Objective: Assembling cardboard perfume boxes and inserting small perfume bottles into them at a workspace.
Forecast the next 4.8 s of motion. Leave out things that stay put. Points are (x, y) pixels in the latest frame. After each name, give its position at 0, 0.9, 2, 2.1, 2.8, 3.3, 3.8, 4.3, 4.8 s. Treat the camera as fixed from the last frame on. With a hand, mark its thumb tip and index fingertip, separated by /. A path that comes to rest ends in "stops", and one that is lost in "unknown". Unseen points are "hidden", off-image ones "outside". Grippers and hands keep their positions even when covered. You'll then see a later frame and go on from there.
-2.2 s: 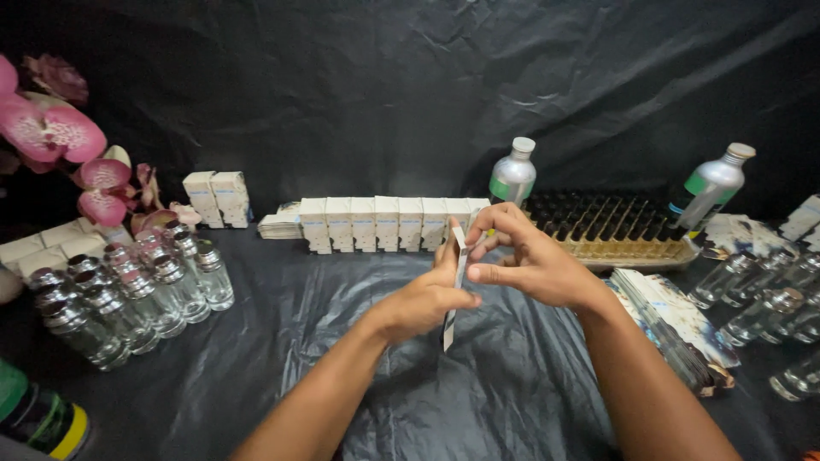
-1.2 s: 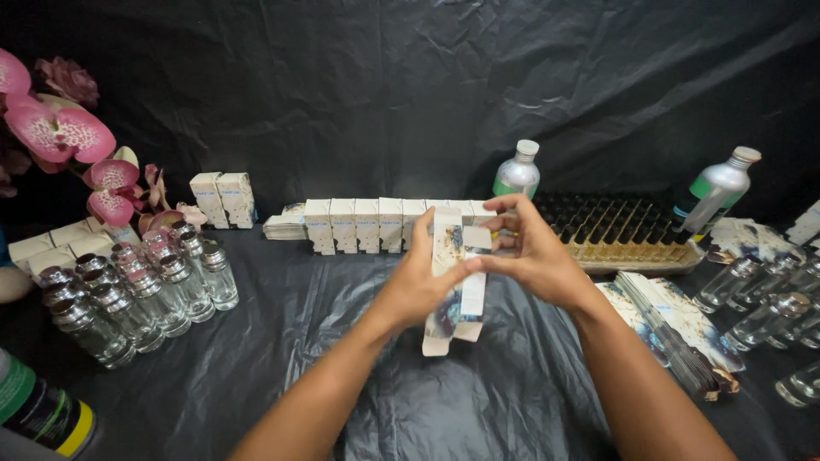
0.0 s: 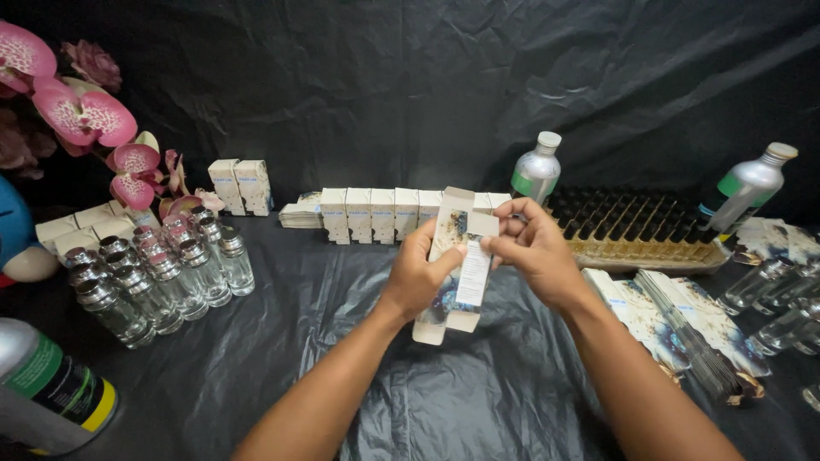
cream and blue cardboard perfume box: (456, 268) (445, 262) (446, 265) (446, 264) (477, 308) (467, 266) (442, 256) (450, 269) (453, 272)
left hand: (468, 250)/(472, 232) (448, 240)/(457, 224) (458, 244)/(465, 229) (456, 245)/(463, 230) (472, 306)/(472, 276) (472, 269)/(464, 239) (447, 224)/(441, 240) (466, 238)/(454, 249) (471, 242)/(456, 255)
right hand: (482, 243)/(494, 212) (462, 283)/(468, 241) (462, 249)/(474, 220) (462, 253)/(474, 222) (472, 291)/(473, 236) (484, 232)/(494, 235) (455, 290)/(460, 283) (468, 256)/(472, 258) (473, 237)/(475, 242)

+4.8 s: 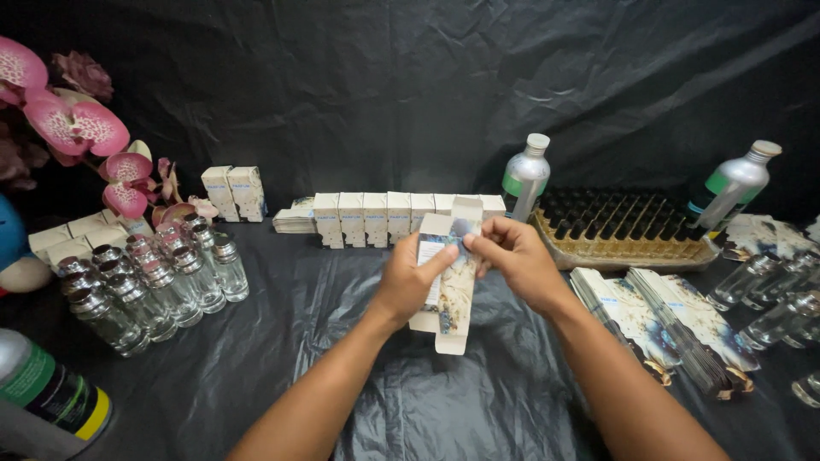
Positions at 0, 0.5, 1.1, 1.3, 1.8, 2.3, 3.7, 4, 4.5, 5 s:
left hand: (464, 245)/(450, 258) (448, 240)/(438, 254) (448, 242)/(438, 257) (452, 235)/(446, 232) (462, 261)/(446, 226) (453, 285)/(425, 230) stops
right hand: (466, 240)/(468, 245) (451, 283)/(456, 281) (458, 279)/(458, 270) (464, 257)/(459, 256) (474, 241)/(471, 238) (472, 176)/(456, 205) (447, 216)/(437, 210) (441, 216)/(434, 212) (442, 217)/(435, 213) (435, 217)/(434, 216)

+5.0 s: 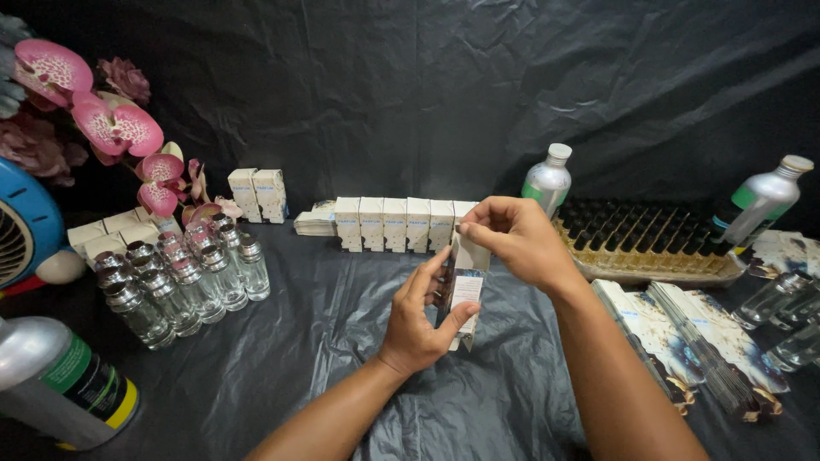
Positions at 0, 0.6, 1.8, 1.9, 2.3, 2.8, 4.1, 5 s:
cream and blue cardboard perfume box: (465, 297) (462, 296) (457, 295) (456, 295) (458, 298) (451, 293) (448, 275) (483, 281)
left hand: (475, 304)/(446, 247) (473, 300)/(445, 246) (468, 300)/(433, 240) (468, 299)/(436, 239) (471, 301)/(458, 254) (461, 290)/(437, 251) (437, 260)/(407, 253) (493, 302)/(475, 274)
right hand: (460, 230)/(458, 228) (473, 235)/(462, 227) (468, 232)/(456, 219) (465, 238)/(455, 223) (472, 255)/(468, 200) (454, 253)/(456, 246) (459, 295)/(453, 243) (499, 299)/(493, 217)

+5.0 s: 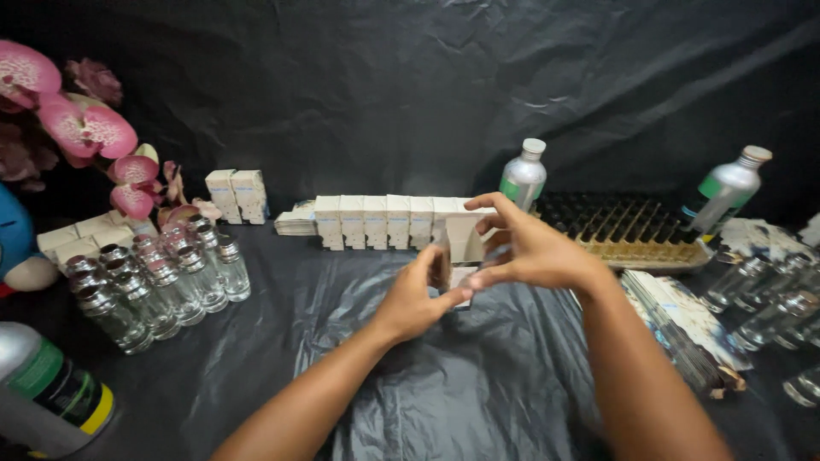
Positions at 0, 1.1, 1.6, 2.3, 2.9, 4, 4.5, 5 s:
cream and blue cardboard perfume box: (459, 273) (520, 281) (483, 279) (431, 292) (425, 289) (427, 293) (429, 297) (430, 299)
small black-capped perfume bottle: hidden (572, 237) (515, 210) hidden hidden hidden hidden hidden
left hand: (469, 294)/(451, 267) (530, 295)/(517, 261) (491, 289)/(479, 254) (437, 303)/(429, 267) (434, 302)/(408, 259) (432, 300)/(439, 269) (436, 305)/(443, 271) (439, 306)/(443, 274)
right hand: (473, 290)/(467, 210) (569, 227)/(567, 218) (531, 199)/(531, 181) (429, 273)/(432, 269) (447, 235)/(436, 229) (423, 232)/(417, 237) (422, 243)/(421, 240) (426, 244)/(424, 240)

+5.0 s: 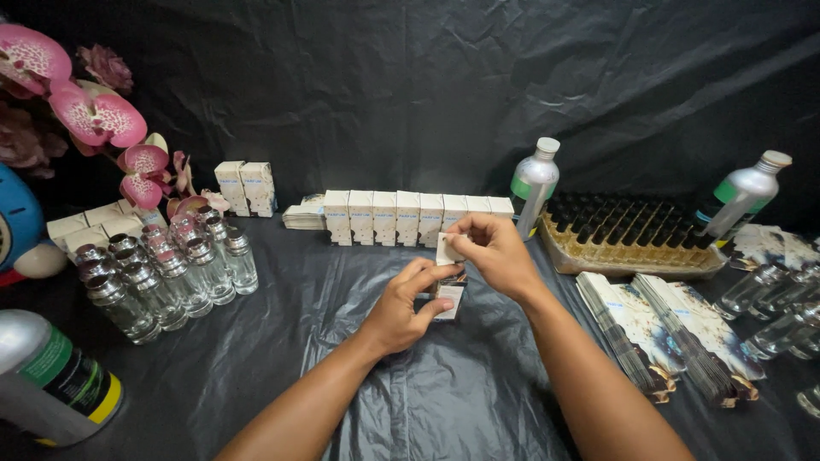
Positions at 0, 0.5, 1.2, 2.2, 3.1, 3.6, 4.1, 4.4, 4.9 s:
cream and blue cardboard perfume box: (447, 292) (448, 292) (449, 293) (446, 290) (444, 290) (442, 289) (439, 285) (442, 279) (427, 275)
left hand: (456, 300)/(462, 267) (454, 301)/(462, 267) (453, 302)/(461, 268) (450, 298)/(458, 266) (451, 297)/(455, 264) (448, 296)/(446, 265) (445, 294)/(426, 261) (438, 291)/(418, 256) (437, 287)/(417, 248)
right hand: (445, 237)/(442, 233) (452, 238)/(444, 234) (440, 240)/(440, 236) (452, 238)/(445, 232) (445, 253)/(441, 227) (444, 269)/(442, 257) (439, 282)/(443, 270) (447, 286)/(434, 260) (443, 265)/(443, 249)

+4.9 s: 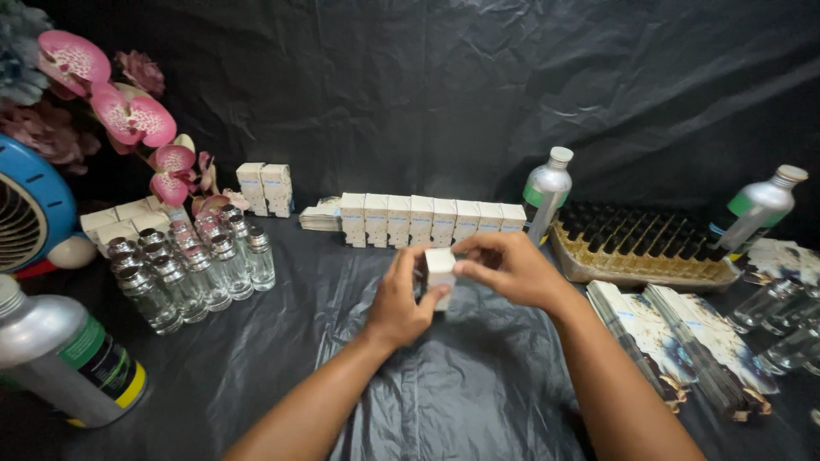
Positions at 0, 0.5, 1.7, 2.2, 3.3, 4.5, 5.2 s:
cream and blue cardboard perfume box: (439, 278) (346, 238) (348, 231) (348, 229) (349, 229) (356, 234) (356, 234)
left hand: (449, 290)/(430, 251) (352, 244)/(333, 207) (360, 250)/(334, 226) (358, 251)/(336, 229) (360, 249)/(336, 229) (448, 251)/(442, 253) (621, 332)/(622, 326)
right hand: (456, 268)/(456, 253) (452, 258)/(449, 258) (386, 231)/(348, 200) (378, 232)/(347, 202) (382, 232)/(347, 203) (456, 218)/(456, 219) (649, 319)/(664, 315)

